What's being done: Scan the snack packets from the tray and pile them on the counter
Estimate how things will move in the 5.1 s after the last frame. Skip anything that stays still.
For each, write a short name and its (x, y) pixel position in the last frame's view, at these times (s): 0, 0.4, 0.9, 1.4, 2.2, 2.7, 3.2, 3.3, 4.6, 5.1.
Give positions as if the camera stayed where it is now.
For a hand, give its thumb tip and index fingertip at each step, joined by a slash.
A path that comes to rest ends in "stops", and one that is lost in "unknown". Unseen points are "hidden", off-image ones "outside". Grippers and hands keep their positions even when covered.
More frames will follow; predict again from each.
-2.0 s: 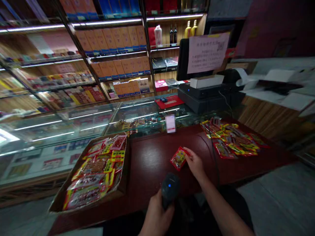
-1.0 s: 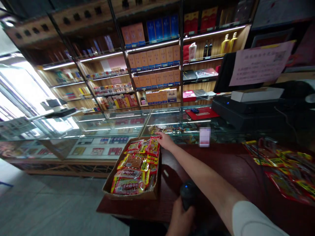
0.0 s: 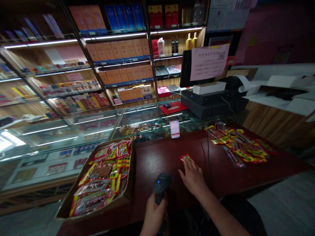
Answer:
small red snack packet: (187, 159) (183, 163) (178, 158) (170, 158) (124, 147) stops
yellow-edged snack stick packet: hidden hidden hidden hidden (216, 136) (206, 141) (191, 152) (189, 154) (177, 165) (173, 158)
left hand: (168, 196)/(166, 197) (168, 199)/(166, 199) (169, 203)/(168, 204) (168, 199)/(167, 199) (167, 196)/(165, 196) (168, 194)/(165, 197) (169, 197)/(166, 198) (170, 200)/(167, 202) (169, 205)/(168, 205) (168, 204)/(169, 200)
right hand: (182, 168)/(184, 159) (181, 164)/(183, 162) (183, 157)/(181, 156) (174, 154)/(173, 153) (179, 146)/(183, 140) (196, 152)/(200, 148) (193, 158)/(197, 150) (193, 160)/(193, 149) (188, 173)/(176, 160) (178, 166)/(172, 152)

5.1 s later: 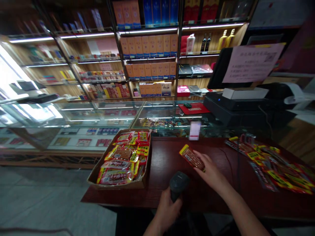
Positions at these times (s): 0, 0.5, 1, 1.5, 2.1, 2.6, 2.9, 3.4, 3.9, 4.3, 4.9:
black barcode scanner: (179, 183) (176, 184) (177, 182) (175, 180) (177, 181) (175, 181) (174, 180) (176, 184) (175, 181) (174, 179) (176, 181)
yellow-edged snack stick packet: (191, 157) (132, 135) (128, 136) (128, 136) (128, 136) (128, 136) (128, 136) hidden hidden hidden hidden
clear narrow snack packet: hidden hidden (233, 144) (214, 150) (197, 162) (196, 163) (195, 163) (146, 142) (127, 136) stops
yellow-edged snack stick packet: hidden hidden hidden hidden hidden hidden hidden hidden hidden (238, 141) (203, 167)
left hand: (180, 199)/(182, 195) (182, 198)/(183, 191) (181, 195)/(179, 194) (181, 194)/(178, 194) (183, 195)/(180, 197) (180, 194)/(178, 196) (180, 195)/(178, 195) (181, 197)/(182, 190) (181, 195)/(180, 191) (181, 190)/(178, 191) (183, 193)/(179, 194)
right hand: (195, 166)/(191, 151) (133, 139)/(132, 131) (190, 144)/(194, 138) (207, 156)/(211, 151) (199, 168)/(197, 162) (203, 169)/(197, 165) (203, 170)/(198, 165) (146, 145)/(146, 140) (162, 141)/(162, 138) (225, 146)/(232, 141) (208, 170)/(211, 163)

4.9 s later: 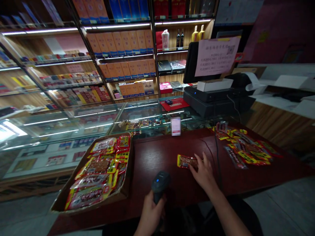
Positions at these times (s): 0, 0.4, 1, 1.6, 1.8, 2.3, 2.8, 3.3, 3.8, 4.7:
black barcode scanner: (160, 184) (164, 186) (164, 186) (159, 194) (158, 192) (161, 180) (162, 183) (164, 187) (161, 184) (162, 182)
yellow-edged snack stick packet: (188, 162) (186, 164) (185, 166) (105, 158) (101, 156) (101, 156) (101, 156) (101, 156) (101, 156) hidden
clear narrow snack packet: (235, 157) (235, 157) (235, 157) (235, 157) (235, 157) (232, 155) (188, 162) (187, 165) (162, 158) (98, 162)
left hand: (167, 195)/(164, 197) (170, 199)/(166, 201) (168, 203)/(166, 202) (167, 198)/(167, 193) (167, 197)/(167, 192) (168, 191)/(163, 196) (167, 195)/(165, 197) (168, 203)/(166, 204) (166, 198)/(166, 195) (166, 195)/(164, 194)
right hand: (192, 165)/(194, 156) (188, 169)/(187, 159) (187, 170)/(186, 161) (97, 159)/(101, 148) (115, 157)/(117, 150) (214, 156)/(226, 153) (193, 164)/(191, 159) (190, 166)/(188, 160) (165, 158)/(163, 152) (190, 149)/(193, 143)

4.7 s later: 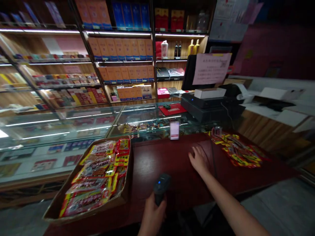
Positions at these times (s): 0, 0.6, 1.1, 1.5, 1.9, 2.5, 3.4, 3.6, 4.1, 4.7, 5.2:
clear narrow snack packet: hidden hidden (201, 143) (193, 156) (191, 157) (175, 165) (178, 165) (178, 165) (150, 163) (94, 169) (94, 169)
red snack packet: hidden hidden hidden (201, 153) (199, 154) (194, 159) (194, 159) (194, 159) (194, 159) (194, 159) (186, 159)
long yellow-ended snack packet: hidden hidden (197, 142) (189, 155) (189, 155) (199, 165) stops
yellow-edged orange snack packet: hidden hidden (213, 136) (200, 143) stops
right hand: (187, 152)/(191, 147) (208, 134)/(213, 130) (199, 148)/(202, 141) (196, 162)/(196, 153) (197, 163)/(196, 153) (180, 170)/(177, 167) (185, 170)/(181, 161) (184, 171)/(182, 162) (149, 172)/(146, 165) (164, 164)/(162, 157) (191, 165)/(189, 158)

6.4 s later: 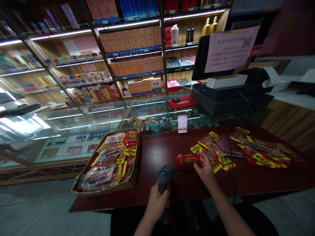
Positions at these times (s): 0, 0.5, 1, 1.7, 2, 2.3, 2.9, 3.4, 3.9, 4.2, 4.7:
black barcode scanner: (166, 176) (170, 181) (172, 182) (168, 175) (168, 176) (168, 178) (166, 176) (169, 178) (168, 179) (167, 180) (163, 190)
red snack packet: (189, 160) (192, 161) (192, 160) (114, 159) (105, 166) stops
long yellow-ended snack packet: (208, 158) (208, 158) (208, 158) (208, 158) (208, 158) (201, 154) (192, 163) (189, 162) (188, 159) (142, 160) (107, 159)
left hand: (171, 188)/(169, 187) (172, 196)/(171, 196) (172, 199)/(172, 199) (172, 190)/(172, 185) unknown
right hand: (194, 161)/(196, 154) (195, 156)/(197, 153) (194, 158)/(197, 154) (113, 161)/(115, 156) (120, 170)/(117, 163) (194, 156)/(198, 148) (198, 164)/(203, 152) (196, 164)/(197, 162) (194, 161)/(195, 160) (150, 154)/(150, 152) (123, 151)/(125, 147)

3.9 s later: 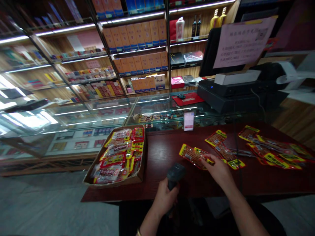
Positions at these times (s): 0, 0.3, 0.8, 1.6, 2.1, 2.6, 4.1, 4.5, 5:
black barcode scanner: (175, 174) (173, 175) (170, 185) (174, 173) (177, 176) (175, 177) (173, 171) (175, 173) (178, 177)
long yellow-ended snack packet: (195, 156) (150, 155) (116, 153) (112, 153) (112, 153) (112, 153) hidden hidden hidden
long yellow-ended snack packet: (209, 157) (209, 157) (209, 157) (194, 149) (190, 152) (187, 154) (122, 153) stops
yellow-edged snack stick packet: (231, 158) (231, 158) (231, 158) (231, 158) (231, 158) (231, 158) (221, 152) (203, 156) (198, 159)
left hand: (179, 187)/(178, 185) (179, 187)/(179, 182) (179, 187)/(180, 185) (179, 184)/(177, 184) (180, 190)/(178, 187) (178, 191)/(176, 191) (180, 181)/(176, 182) (181, 184)/(177, 185) (179, 190)/(177, 191)
right hand: (202, 158)/(202, 157) (158, 150)/(157, 148) (131, 146)/(133, 143) (195, 155)/(198, 152) (193, 160)/(194, 146) (191, 162)/(191, 148) (215, 163)/(216, 156) (206, 163)/(208, 154) (204, 166)/(199, 157)

